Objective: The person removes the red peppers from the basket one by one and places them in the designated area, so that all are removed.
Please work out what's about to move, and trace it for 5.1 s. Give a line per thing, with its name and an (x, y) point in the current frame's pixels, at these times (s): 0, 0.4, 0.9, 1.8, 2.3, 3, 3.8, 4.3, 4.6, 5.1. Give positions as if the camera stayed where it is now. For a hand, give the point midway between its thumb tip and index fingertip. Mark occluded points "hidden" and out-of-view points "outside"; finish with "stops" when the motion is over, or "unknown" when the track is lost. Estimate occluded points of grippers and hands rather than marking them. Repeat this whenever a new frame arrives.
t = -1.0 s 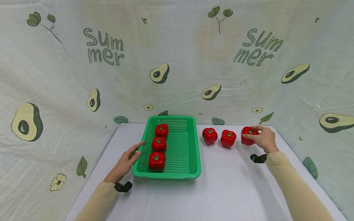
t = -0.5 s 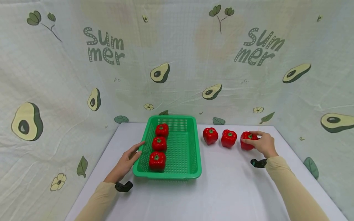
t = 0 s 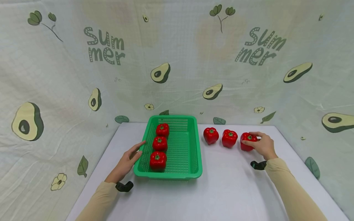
right hand: (251, 138) (251, 138) (250, 138) (253, 130) (234, 121) (202, 123) (173, 135) (161, 148) (160, 150) (158, 154)

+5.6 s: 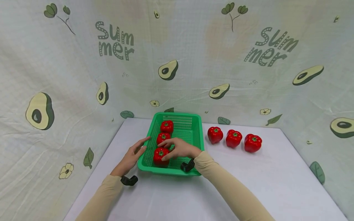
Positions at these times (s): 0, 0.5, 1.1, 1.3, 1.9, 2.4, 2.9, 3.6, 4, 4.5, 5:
red bell pepper: (161, 157) (162, 156) (163, 157) (163, 156) (168, 148) (178, 138) (196, 130) (216, 132) (220, 137) (217, 146) (216, 149)
right hand: (161, 154) (159, 155) (160, 156) (161, 155) (166, 146) (177, 136) (197, 128) (219, 129) (223, 134) (220, 142) (218, 146)

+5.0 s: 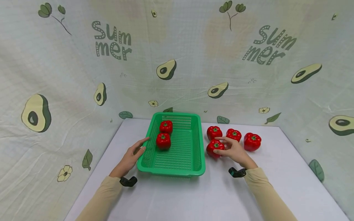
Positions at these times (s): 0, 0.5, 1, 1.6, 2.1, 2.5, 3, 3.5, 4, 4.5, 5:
right hand: (217, 146) (218, 145) (218, 146) (218, 146) (218, 143) (208, 127) (184, 124) (169, 129) (165, 133) (162, 137) (160, 138)

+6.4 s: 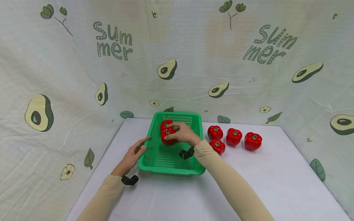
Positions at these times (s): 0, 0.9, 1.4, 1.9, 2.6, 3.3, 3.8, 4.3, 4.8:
red bell pepper: (169, 136) (183, 129) (193, 127) (206, 127) (227, 130) (238, 145) (235, 150) stops
right hand: (166, 134) (181, 125) (192, 122) (206, 122) (229, 127) (240, 141) (238, 146) stops

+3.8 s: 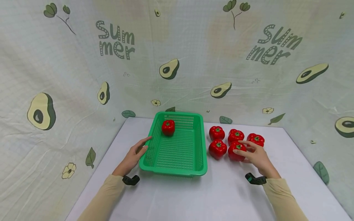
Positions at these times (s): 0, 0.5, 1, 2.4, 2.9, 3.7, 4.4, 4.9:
right hand: (240, 147) (239, 149) (239, 149) (228, 133) (205, 130) (183, 122) (172, 120) (170, 121)

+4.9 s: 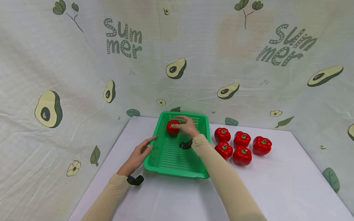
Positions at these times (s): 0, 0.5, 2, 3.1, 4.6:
red bell pepper: (173, 128) (173, 128) (174, 126) (184, 118) (233, 121)
right hand: (175, 121) (174, 123) (174, 121) (182, 112) (236, 115)

